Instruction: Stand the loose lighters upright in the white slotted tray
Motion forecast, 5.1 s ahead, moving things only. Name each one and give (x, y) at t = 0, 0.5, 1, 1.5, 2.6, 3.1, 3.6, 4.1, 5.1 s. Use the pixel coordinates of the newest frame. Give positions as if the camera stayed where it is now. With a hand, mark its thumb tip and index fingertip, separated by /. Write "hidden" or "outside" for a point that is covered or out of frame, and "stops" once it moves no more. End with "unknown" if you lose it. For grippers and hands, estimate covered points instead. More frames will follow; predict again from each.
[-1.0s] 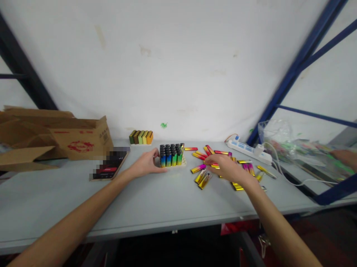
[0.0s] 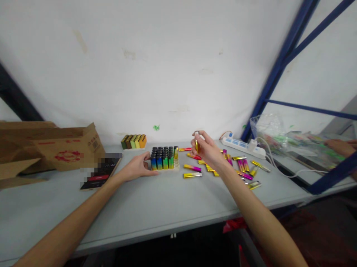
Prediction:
gold and silver lighter: (197, 143) (187, 151) (187, 154) (185, 153) (175, 155) stops
gold and silver lighter: (192, 175) (192, 175) (192, 175) (192, 175) (192, 175) (188, 170) (197, 149) (194, 153) (181, 159)
right hand: (195, 138)/(194, 139) (186, 143)/(187, 156) (186, 146)/(186, 157) (184, 147)/(185, 151) (191, 156)/(192, 156) (198, 171)/(197, 171) (199, 138)/(198, 140) (194, 145)/(195, 157) (181, 154)/(181, 154)

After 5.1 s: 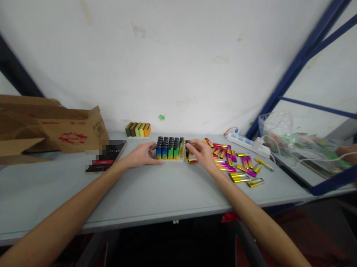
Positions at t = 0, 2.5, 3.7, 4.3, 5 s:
gold and silver lighter: hidden (225, 159) (192, 149) (194, 150) (185, 151)
right hand: (187, 145)/(187, 146) (222, 160)/(220, 161) (186, 147)/(193, 155) (187, 149)/(195, 157) (185, 150)/(186, 153)

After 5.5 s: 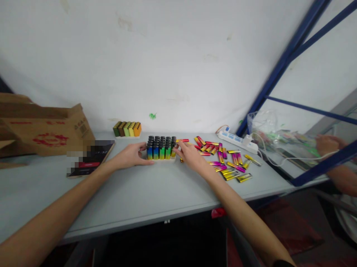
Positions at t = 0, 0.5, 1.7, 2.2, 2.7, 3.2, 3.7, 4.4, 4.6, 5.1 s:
gold and silver lighter: (233, 176) (233, 176) (212, 143) (193, 142) (196, 143) (193, 148) (185, 151) (173, 153) (173, 152) (173, 149)
right hand: (173, 151)/(175, 148) (237, 172)/(234, 170) (215, 140)/(212, 141) (194, 134)/(191, 145) (195, 140)/(196, 150) (192, 142)/(193, 154) (185, 145)/(183, 145) (175, 151)/(175, 146) (175, 150)/(176, 147) (171, 158)/(176, 148)

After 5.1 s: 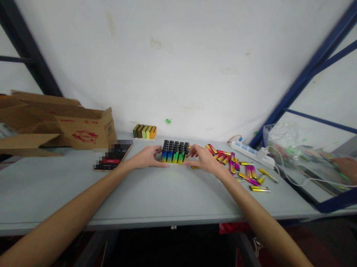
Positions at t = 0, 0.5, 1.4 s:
white slotted tray of lighters: (175, 157) (175, 155) (173, 141)
left hand: (167, 166)/(164, 154) (167, 163)/(159, 153) (167, 149)/(161, 142)
right hand: (183, 162)/(189, 153) (180, 165)/(185, 136) (178, 150)/(180, 130)

